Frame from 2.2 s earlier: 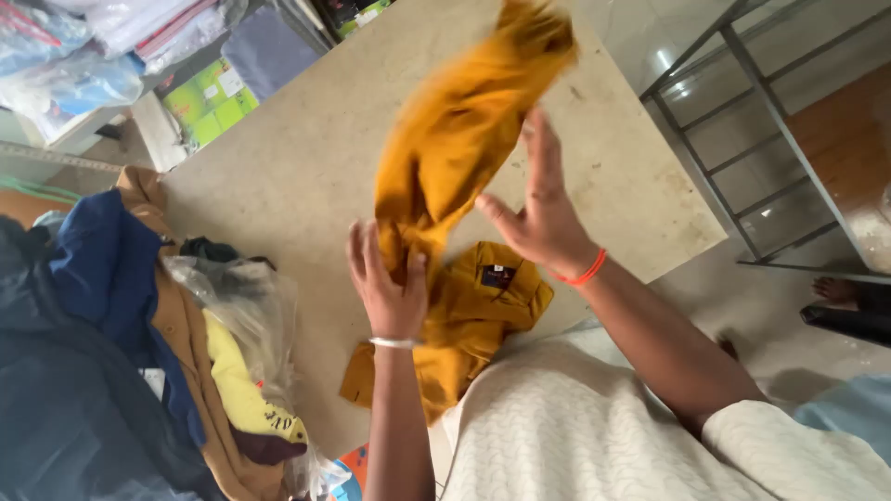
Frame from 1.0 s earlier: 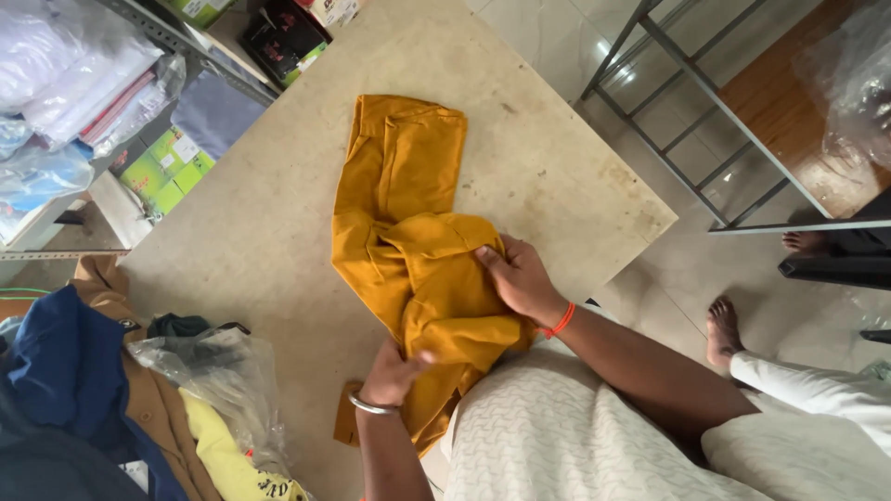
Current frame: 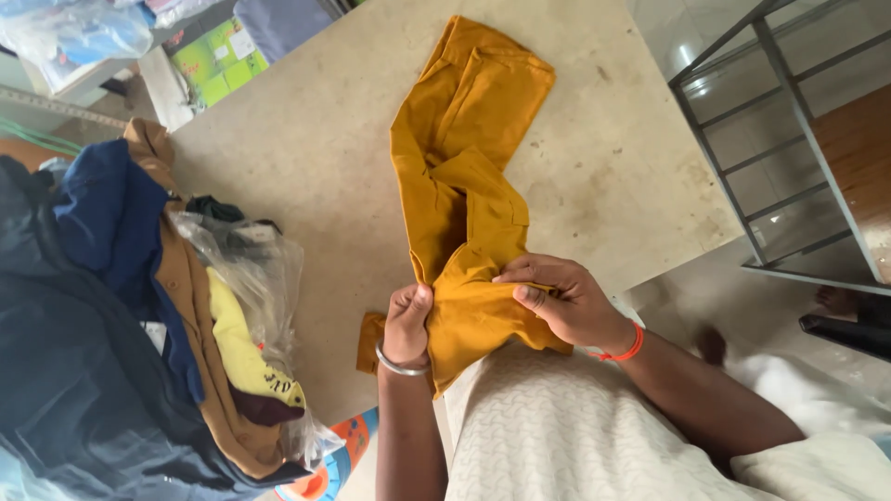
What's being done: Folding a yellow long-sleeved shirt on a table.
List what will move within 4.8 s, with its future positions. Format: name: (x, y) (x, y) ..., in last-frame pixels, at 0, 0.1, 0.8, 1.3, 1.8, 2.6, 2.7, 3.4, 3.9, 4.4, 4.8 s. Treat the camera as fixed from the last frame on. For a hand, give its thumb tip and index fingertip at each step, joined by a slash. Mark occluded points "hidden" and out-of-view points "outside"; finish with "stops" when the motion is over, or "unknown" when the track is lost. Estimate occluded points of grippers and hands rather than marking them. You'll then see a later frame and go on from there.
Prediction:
mustard yellow long-sleeved shirt: (466, 216) (467, 202) (466, 222) (466, 213) (486, 208) (490, 209) (491, 209) (460, 191) (365, 287) (465, 256) (514, 239)
left hand: (421, 288)/(426, 315) (404, 269)/(421, 283) (442, 268)/(379, 235) (401, 266)/(378, 253) (472, 283)/(422, 238) (310, 259)/(322, 248) (317, 263)/(329, 251) (441, 355)/(406, 319) (163, 398)/(125, 393) (137, 323)/(71, 347) (453, 334)/(453, 265)
right hand: (516, 291)/(502, 286) (529, 288)/(514, 280) (562, 228)/(569, 204) (509, 202)/(527, 203) (558, 160)/(551, 172) (602, 202)/(636, 176) (532, 304)/(525, 288) (448, 420)/(418, 368) (486, 207)/(447, 130) (608, 73)/(597, 89) (571, 217)/(560, 197)

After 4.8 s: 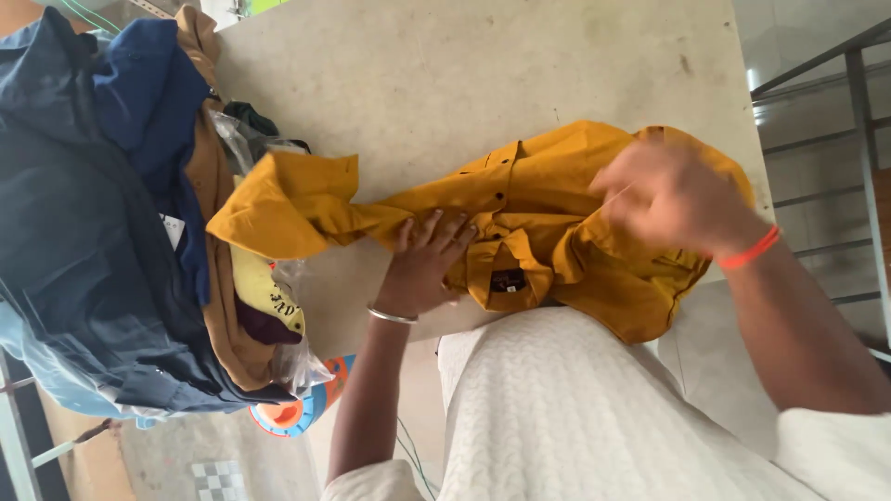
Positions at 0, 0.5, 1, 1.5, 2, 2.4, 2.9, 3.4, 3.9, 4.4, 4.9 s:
mustard yellow long-sleeved shirt: (543, 216) (532, 221) (513, 132) (507, 124) (500, 159) (524, 147) (504, 173) (516, 152) (540, 114) (529, 115) (539, 108)
left hand: (458, 298)/(473, 229) (320, 266)/(330, 258) (326, 69)/(325, 13) (395, 256)/(388, 231) (397, 178)/(367, 145) (390, 189)/(352, 164) (375, 166)/(331, 135) (382, 129)/(339, 95) (406, 149)/(366, 126) (440, 134)/(406, 96) (402, 134)/(377, 110)
right hand: (609, 204)/(602, 183) (706, 250)/(704, 222) (553, 82)/outside (573, 156)/(574, 94) (649, 94)/(696, 51) (749, 1)/outside (642, 100)/(636, 77) unknown

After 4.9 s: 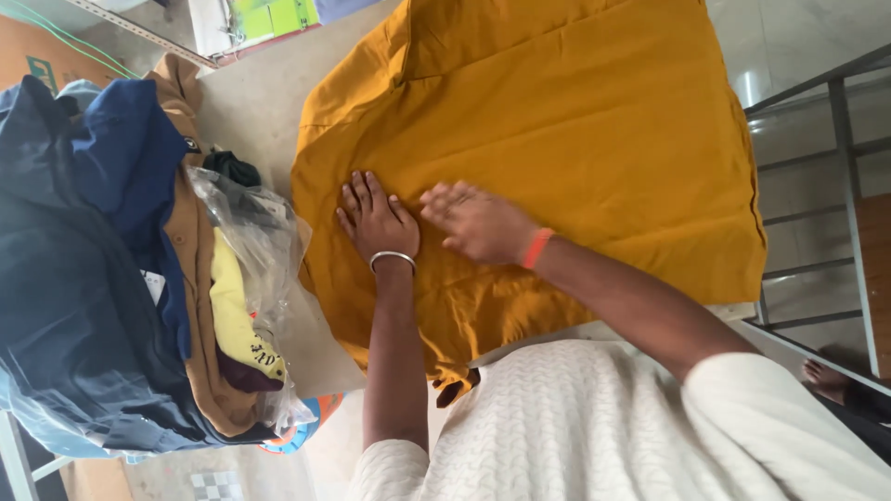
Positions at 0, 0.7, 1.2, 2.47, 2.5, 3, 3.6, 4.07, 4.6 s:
mustard yellow long-sleeved shirt: (529, 174) (528, 174) (522, 165) (509, 162) (506, 165) (503, 187) (516, 187) (529, 190) (518, 196)
left hand: (392, 197)/(367, 172) (427, 205)/(409, 174) (390, 209)/(358, 176) (418, 175)/(382, 135) (415, 185)/(379, 148) (377, 228)/(337, 205) (378, 274)/(335, 251) (474, 276)/(432, 240) (421, 290)/(373, 266)
right hand: (453, 237)/(436, 199) (543, 216)/(534, 174) (747, 145)/(752, 130) (543, 172)/(558, 115) (538, 177)/(550, 122) (620, 171)/(659, 121) (628, 249)/(653, 204) (571, 263)/(586, 213) (638, 235)/(674, 198)

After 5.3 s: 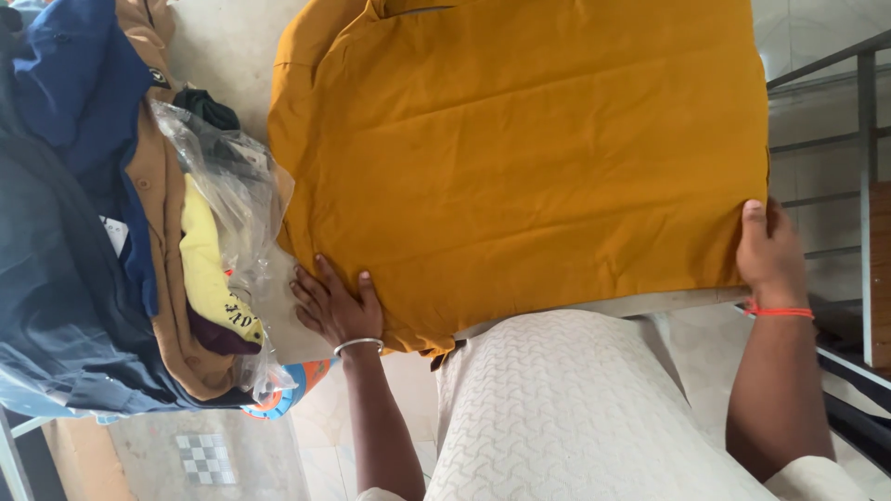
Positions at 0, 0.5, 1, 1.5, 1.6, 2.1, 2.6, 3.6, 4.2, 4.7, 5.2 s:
mustard yellow long-sleeved shirt: (515, 153) (511, 157) (508, 166) (509, 167) (515, 169) (507, 172) (513, 172) (549, 166) (535, 169) (540, 178) (519, 194)
left hand: (366, 272)/(317, 256) (327, 349)/(334, 349) (384, 346)/(381, 331) (364, 365)/(363, 352) (377, 360)/(381, 353) (370, 376)/(375, 387) (427, 188)/(388, 145) (325, 71)/(297, 30) (333, 107)/(327, 50) (415, 157)/(364, 122) (425, 181)/(373, 145)
right hand: (753, 202)/(768, 188) (750, 236)/(777, 216) (725, 251)/(747, 228) (706, 277)/(717, 255) (717, 272)/(719, 256) (722, 268)/(727, 270) (502, 185)/(501, 131) unknown

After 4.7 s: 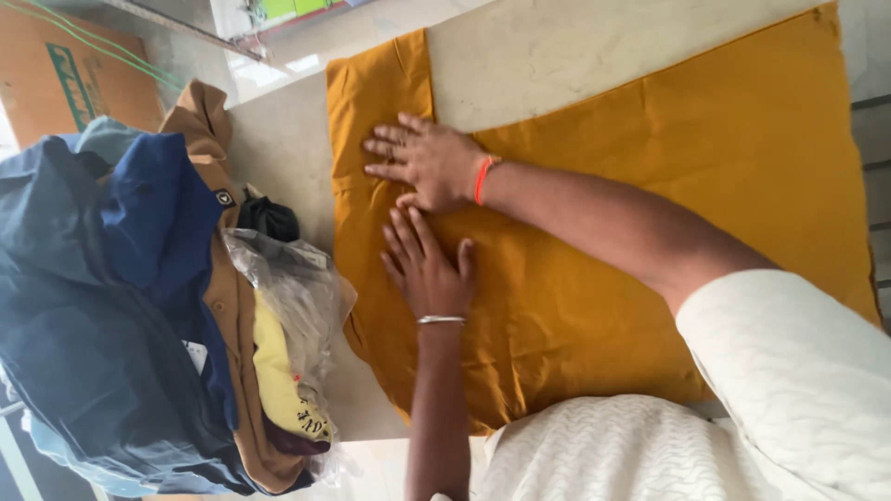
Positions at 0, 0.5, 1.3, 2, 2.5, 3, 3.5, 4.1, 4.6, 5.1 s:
mustard yellow long-sleeved shirt: (585, 250) (564, 268) (583, 244) (612, 253) (634, 203) (592, 230) (591, 225) (593, 241) (592, 234) (608, 226)
left hand: (459, 236)/(410, 206) (470, 255)/(419, 224) (413, 243)/(369, 222) (452, 189)/(410, 148) (528, 230)/(524, 192) (465, 325)/(441, 285) (523, 330)/(505, 294) (495, 336)/(481, 295) (454, 243)/(422, 208) (599, 314)/(583, 275)

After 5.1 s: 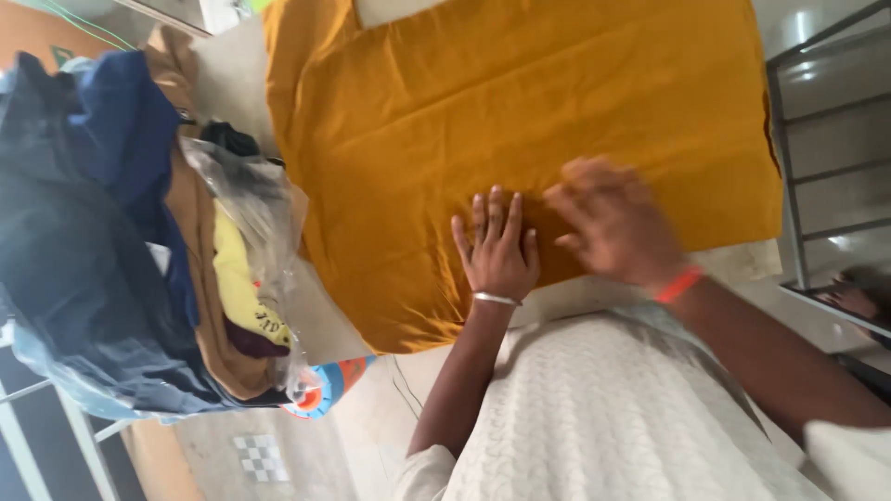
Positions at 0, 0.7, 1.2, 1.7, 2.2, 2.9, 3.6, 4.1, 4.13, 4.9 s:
mustard yellow long-sleeved shirt: (522, 139) (502, 151) (514, 151) (513, 130) (510, 124) (510, 125) (516, 146) (518, 148) (520, 147) (503, 169)
left hand: (524, 232)/(505, 193) (375, 252)/(333, 228) (456, 142)/(427, 97) (376, 121)/(325, 91) (380, 182)/(348, 154) (378, 327)/(371, 343) (407, 372)/(394, 355) (378, 346)/(354, 318) (380, 348)/(359, 319) (367, 359)/(369, 347)
right hand: (569, 232)/(568, 181) (689, 139)/(744, 88) (478, 144)/(464, 100) unknown

